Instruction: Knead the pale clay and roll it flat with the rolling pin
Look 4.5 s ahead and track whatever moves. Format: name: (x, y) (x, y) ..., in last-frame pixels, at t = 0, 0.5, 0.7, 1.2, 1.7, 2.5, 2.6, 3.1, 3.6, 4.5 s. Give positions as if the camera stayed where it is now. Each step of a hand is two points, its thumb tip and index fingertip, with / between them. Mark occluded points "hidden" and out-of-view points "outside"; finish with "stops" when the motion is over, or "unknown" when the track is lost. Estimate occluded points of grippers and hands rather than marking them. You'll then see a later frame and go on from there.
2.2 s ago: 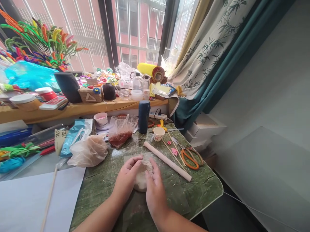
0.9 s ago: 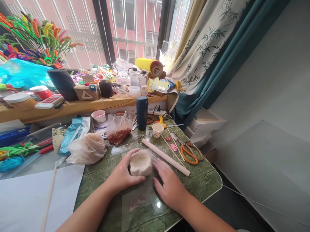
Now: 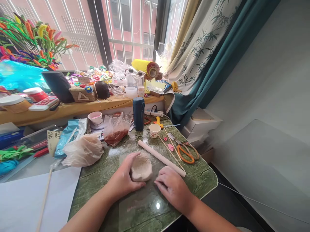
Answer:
small paper cup: (155, 131) (155, 131) (155, 131) (155, 131) (154, 130) (156, 160) (156, 162) (153, 166) (151, 167) (156, 159)
left hand: (143, 184)/(141, 154) (150, 187)/(142, 153) (152, 192)/(143, 155) (148, 190)/(142, 155) (142, 196)/(138, 155) stops
right hand: (157, 183)/(152, 184) (152, 150)/(146, 146) (147, 155)/(142, 149) (143, 154)/(142, 147) (148, 134)/(154, 128) (155, 170)/(153, 153) (155, 172)/(153, 154) (155, 176)/(149, 157) (155, 176)/(145, 158) (153, 169)/(153, 152)

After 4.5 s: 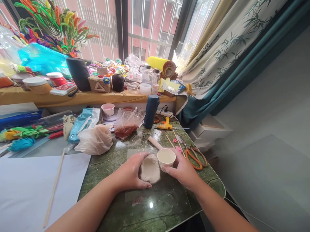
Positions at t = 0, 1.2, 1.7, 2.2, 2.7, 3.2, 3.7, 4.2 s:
small paper cup: (166, 159) (166, 132) stops
left hand: (149, 191)/(150, 154) (150, 188)/(150, 155) (152, 183)/(153, 158) (151, 178)/(152, 166) (151, 180)/(152, 158) (152, 181)/(142, 157) (154, 178)/(149, 155) (152, 174)/(151, 159)
right hand: (163, 168)/(163, 151) (151, 188)/(153, 154) (152, 184)/(152, 156) (153, 180)/(150, 164) (160, 158)/(152, 151) (159, 156)/(150, 156) (153, 145)/(152, 157) (156, 147)/(152, 158)

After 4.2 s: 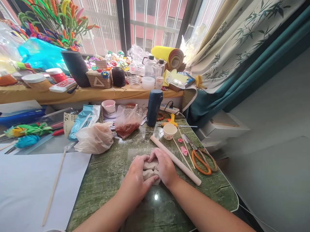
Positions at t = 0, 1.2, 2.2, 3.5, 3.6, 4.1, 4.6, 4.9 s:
left hand: (153, 178)/(152, 161) (148, 173)/(150, 162) (143, 172)/(143, 162) (150, 173)/(142, 168) (152, 173)/(143, 169) (150, 169)/(143, 172) (146, 200)/(152, 159) (150, 191)/(156, 160)
right hand: (157, 149)/(152, 161) (153, 176)/(149, 161) (166, 171)/(162, 165) (150, 174)/(158, 169) (149, 176)/(157, 169) (150, 176)/(158, 171) (152, 192)/(154, 160) (153, 188)/(150, 162)

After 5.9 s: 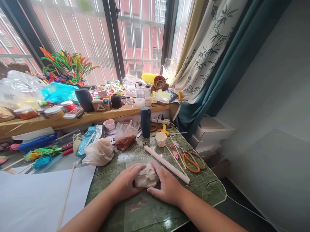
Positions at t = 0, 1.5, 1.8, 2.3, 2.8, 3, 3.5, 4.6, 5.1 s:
pale clay lump: (147, 176) (143, 168) (146, 172) (146, 175) (147, 183) (148, 181) (150, 171) (143, 186) (148, 169)
left hand: (141, 188)/(147, 167) (140, 161)/(140, 155) (141, 167)/(144, 157) (150, 173)/(146, 163) (152, 176)/(152, 174) (151, 169)/(151, 173) (141, 164)/(148, 158) (143, 162)/(148, 171) (157, 183)/(151, 157)
right hand: (150, 191)/(151, 162) (144, 171)/(145, 161) (146, 182)/(145, 167) (141, 194)/(149, 161) (146, 191)/(151, 163) (146, 191)/(150, 161) (145, 187)/(149, 159) (146, 167)/(133, 184) (157, 165)/(151, 158)

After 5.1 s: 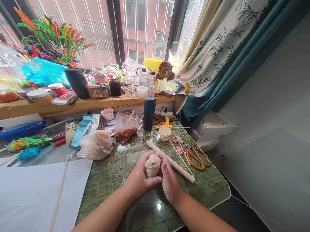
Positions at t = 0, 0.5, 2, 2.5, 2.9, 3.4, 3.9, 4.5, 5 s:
pale clay lump: (153, 166) (154, 171) (150, 173) (149, 176) (155, 172) (154, 174) (155, 175) (154, 171) (154, 171)
left hand: (163, 182)/(155, 153) (160, 177)/(161, 160) (152, 192)/(153, 158) (153, 192)/(154, 163) (157, 193)/(158, 162) (150, 195)/(155, 162) (150, 195)/(153, 162) (155, 191)/(156, 157) (156, 186)/(154, 164)
right hand: (163, 163)/(155, 154) (137, 146)/(136, 139) (138, 153)/(140, 159) (138, 160)/(137, 162) (154, 157)/(151, 155) (155, 178)/(154, 161) (152, 187)/(153, 163) (156, 179)/(157, 157) (156, 174)/(153, 159)

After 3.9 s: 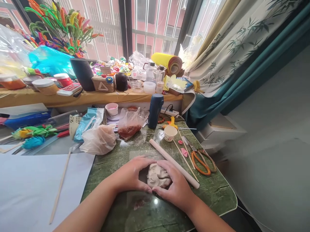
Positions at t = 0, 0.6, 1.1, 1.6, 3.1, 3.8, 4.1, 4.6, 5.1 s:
pale clay lump: (158, 177) (158, 172) (157, 173) (159, 170) (143, 158) (148, 166) (150, 167) (163, 166) (160, 175)
left hand: (152, 196)/(157, 162) (158, 194)/(161, 158) (160, 188)/(158, 164) (162, 177)/(159, 156) (138, 148)/(143, 146) (145, 153)/(151, 154) (148, 154)/(152, 158) (156, 173)/(155, 155) (153, 182)/(155, 157)
right hand: (154, 189)/(157, 164) (159, 181)/(161, 158) (160, 176)/(157, 159) (161, 167)/(158, 157) (168, 169)/(166, 162) (146, 187)/(156, 173) (147, 185)/(155, 176) (167, 183)/(167, 172) (165, 176)/(161, 163)

